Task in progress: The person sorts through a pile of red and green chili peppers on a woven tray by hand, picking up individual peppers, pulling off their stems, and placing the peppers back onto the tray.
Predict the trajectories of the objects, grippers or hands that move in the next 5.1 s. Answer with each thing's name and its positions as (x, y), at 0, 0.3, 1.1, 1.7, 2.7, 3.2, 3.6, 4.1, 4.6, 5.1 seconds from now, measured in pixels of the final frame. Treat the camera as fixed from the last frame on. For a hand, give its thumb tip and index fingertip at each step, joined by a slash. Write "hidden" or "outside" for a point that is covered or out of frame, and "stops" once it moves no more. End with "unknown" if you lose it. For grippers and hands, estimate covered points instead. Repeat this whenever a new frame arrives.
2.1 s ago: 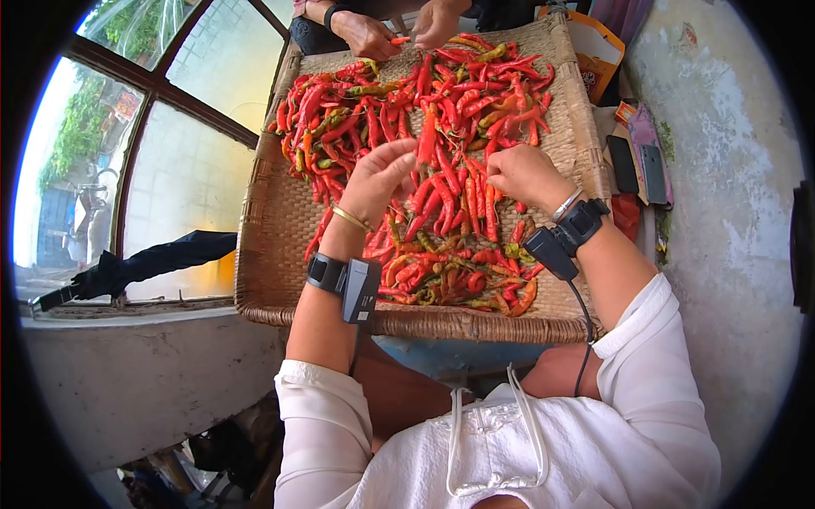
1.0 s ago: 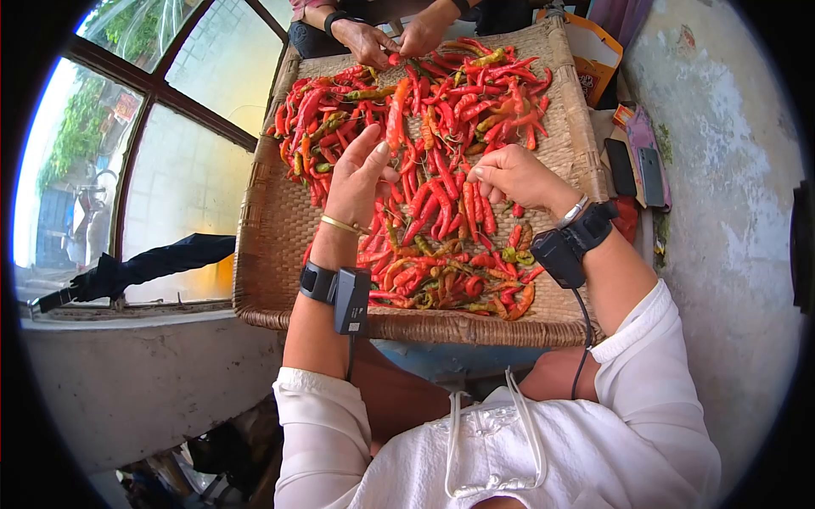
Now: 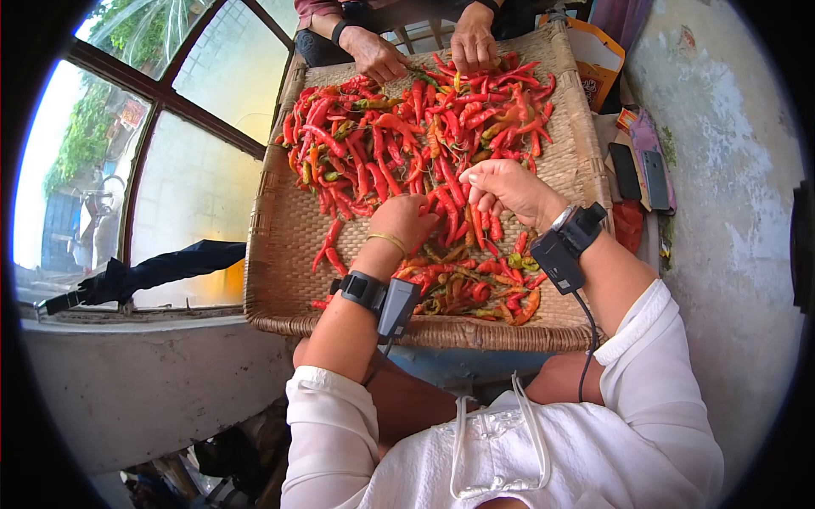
left hand: (435, 218)/(422, 201) (439, 230)/(427, 215) (439, 202)/(436, 179) (439, 185)/(444, 193) (445, 201)/(451, 197) (384, 150)/(383, 131) (436, 237)/(445, 219) (461, 229)/(453, 228) (448, 234)/(438, 225) (447, 224)/(438, 220)
right hand: (472, 175)/(463, 184) (465, 195)/(459, 198) (459, 219)/(469, 219) (457, 203)/(444, 197) (458, 209)/(452, 223) (469, 201)/(466, 185) (473, 211)/(474, 204) (479, 187)/(473, 190) (470, 206)/(467, 204) (471, 199)/(472, 193)

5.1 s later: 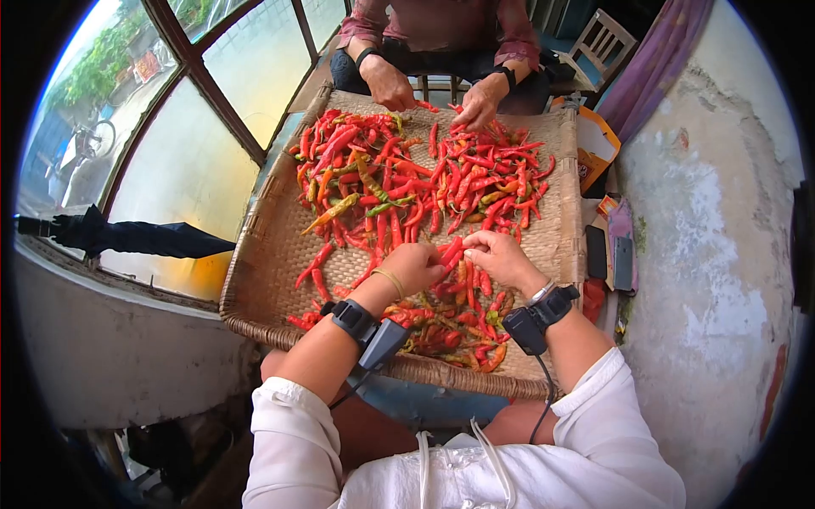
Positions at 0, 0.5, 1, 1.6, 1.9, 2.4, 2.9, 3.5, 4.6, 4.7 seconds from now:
red chili pepper: hidden (448, 249) (451, 247) (461, 205) hidden hidden hidden hidden hidden hidden
left hand: (439, 272)/(430, 267) (431, 261)/(435, 249) (436, 267)/(433, 264) (397, 236)/(389, 232) (380, 233)/(372, 218) (396, 255)/(383, 249) (409, 264)/(398, 255) (416, 267)/(406, 258) (445, 243)/(447, 237) (427, 219)/(433, 226)
right hand: (466, 255)/(466, 249) (460, 288)/(454, 276) (446, 275)/(442, 268) (493, 209)/(480, 193) (478, 228)/(472, 215) (473, 264)/(473, 251) (478, 246)/(475, 229) (485, 191)/(487, 160) (483, 259)/(481, 255) (486, 260)/(484, 257)

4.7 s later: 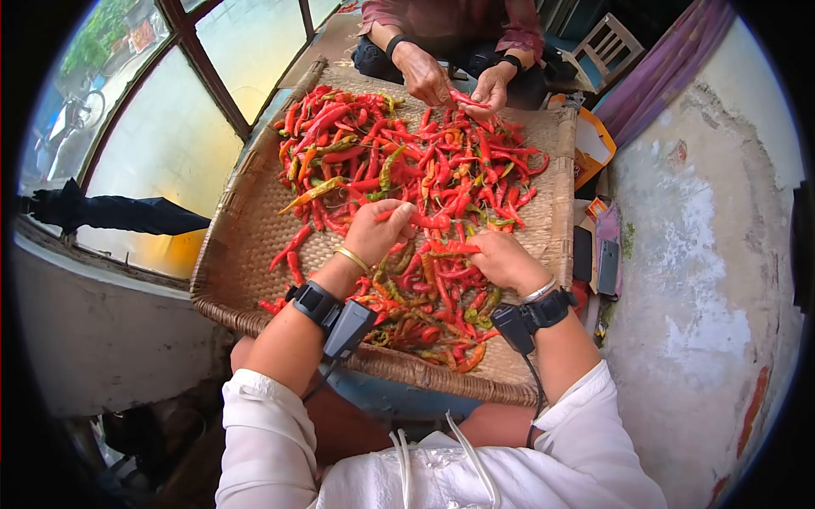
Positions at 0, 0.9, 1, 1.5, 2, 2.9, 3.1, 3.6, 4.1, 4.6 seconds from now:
red chili pepper: hidden hidden hidden (448, 272) (421, 187) hidden hidden hidden hidden hidden
yellow-orange chili pepper: hidden hidden hidden hidden hidden (429, 224) (409, 137) hidden hidden hidden
left hand: (412, 207)/(418, 216) (407, 229)/(406, 231) (388, 174)/(386, 158) (442, 279)/(441, 267) (418, 206)/(421, 211) (430, 263)/(423, 265) (413, 185)/(414, 170) (456, 269)/(454, 262) (425, 206)/(426, 203) (447, 238)/(447, 238)
right hand: (471, 255)/(469, 252) (482, 254)/(488, 246) (479, 258)/(483, 244) (467, 285)/(466, 274) (477, 245)/(479, 232) (470, 235)/(471, 237) (482, 264)/(476, 259) (458, 248)/(456, 244) (458, 252)/(457, 238) (455, 249)/(460, 254)

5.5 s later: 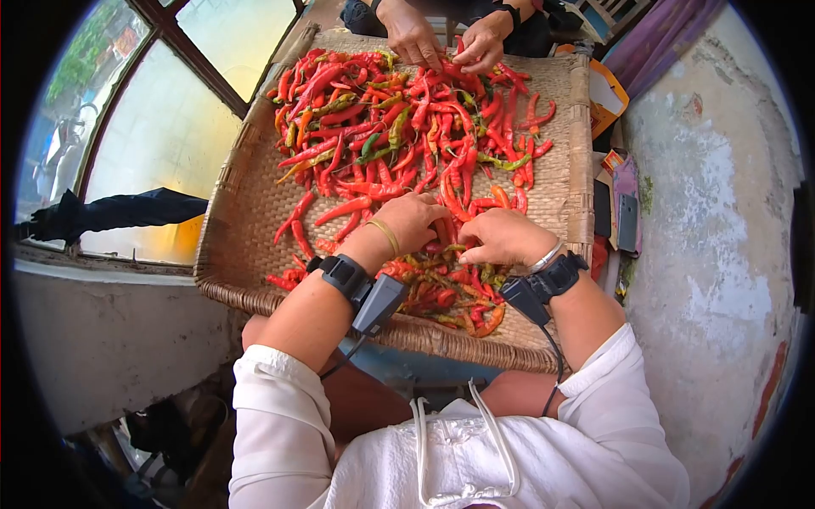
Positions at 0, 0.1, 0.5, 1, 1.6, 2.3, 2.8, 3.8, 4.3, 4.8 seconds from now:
left hand: (435, 227)/(446, 211) (430, 234)/(437, 223) (446, 209)/(448, 208) (416, 209)/(414, 202) (453, 226)/(450, 207) (442, 225)/(442, 212) (438, 227)/(432, 219) (451, 219)/(449, 205) (439, 247)/(443, 232) (437, 256)/(439, 240)
right hand: (463, 256)/(472, 247) (458, 256)/(468, 246) (440, 244)/(442, 241) (474, 179)/(470, 178) (478, 211)/(486, 206) (469, 222)/(476, 216) (511, 154)/(506, 154) (453, 212)/(459, 219) (473, 214)/(473, 204) (493, 224)/(499, 223)

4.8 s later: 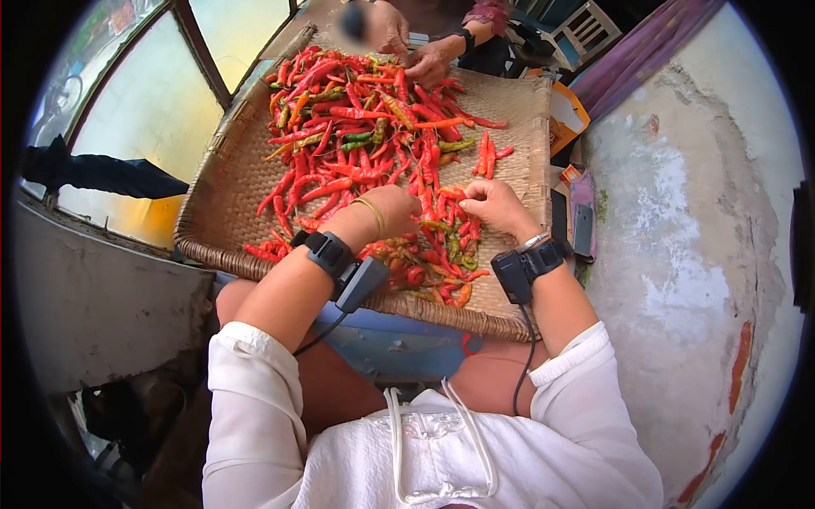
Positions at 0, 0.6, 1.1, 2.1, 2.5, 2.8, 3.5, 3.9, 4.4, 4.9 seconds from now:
left hand: (412, 233)/(413, 220) (417, 236)/(416, 224) (433, 225)/(430, 214) (410, 203)/(404, 193) (360, 184)/(362, 166) (394, 182)/(384, 174) (434, 203)/(427, 214) (357, 177)/(346, 171) (359, 197)/(355, 187) (426, 208)/(424, 181)
right hand: (464, 205)/(468, 205) (515, 133)/(506, 128) (453, 195)/(468, 197) (466, 218)/(475, 210) (458, 188)/(464, 195) (458, 176)/(461, 181) (428, 188)/(424, 188) (506, 134)/(498, 131) (455, 162)/(448, 164) (423, 191)/(418, 194)

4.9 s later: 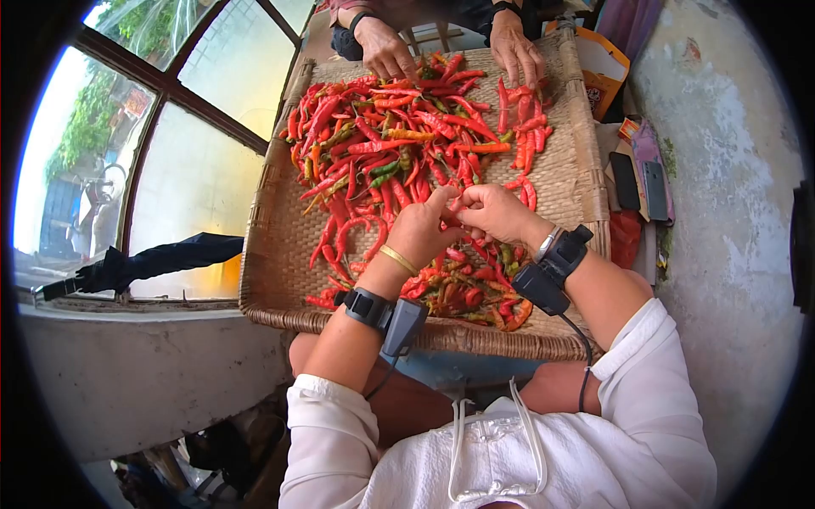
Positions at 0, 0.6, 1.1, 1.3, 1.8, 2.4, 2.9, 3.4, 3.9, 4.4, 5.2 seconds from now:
green chili pepper: hidden hidden hidden hidden hidden hidden (385, 172) (438, 218) (448, 222) (458, 220) hidden
left hand: (461, 229)/(453, 200) (423, 221)/(412, 202) (441, 208)/(431, 199) (460, 229)/(456, 215) (444, 226)/(438, 212) (407, 188)/(396, 163) (390, 194)/(372, 169) (427, 229)/(427, 207) (435, 223)/(434, 211) (457, 228)/(455, 212) (418, 179)/(429, 182)
right hand: (453, 212)/(451, 214) (480, 164)/(472, 168) (465, 189)/(468, 197) (465, 190)/(469, 198) (470, 179)/(465, 180) (505, 130)/(502, 139) (493, 150)/(484, 151) (470, 189)/(463, 191) (445, 236)/(438, 203) (457, 209)/(441, 197) (454, 216)/(454, 223)

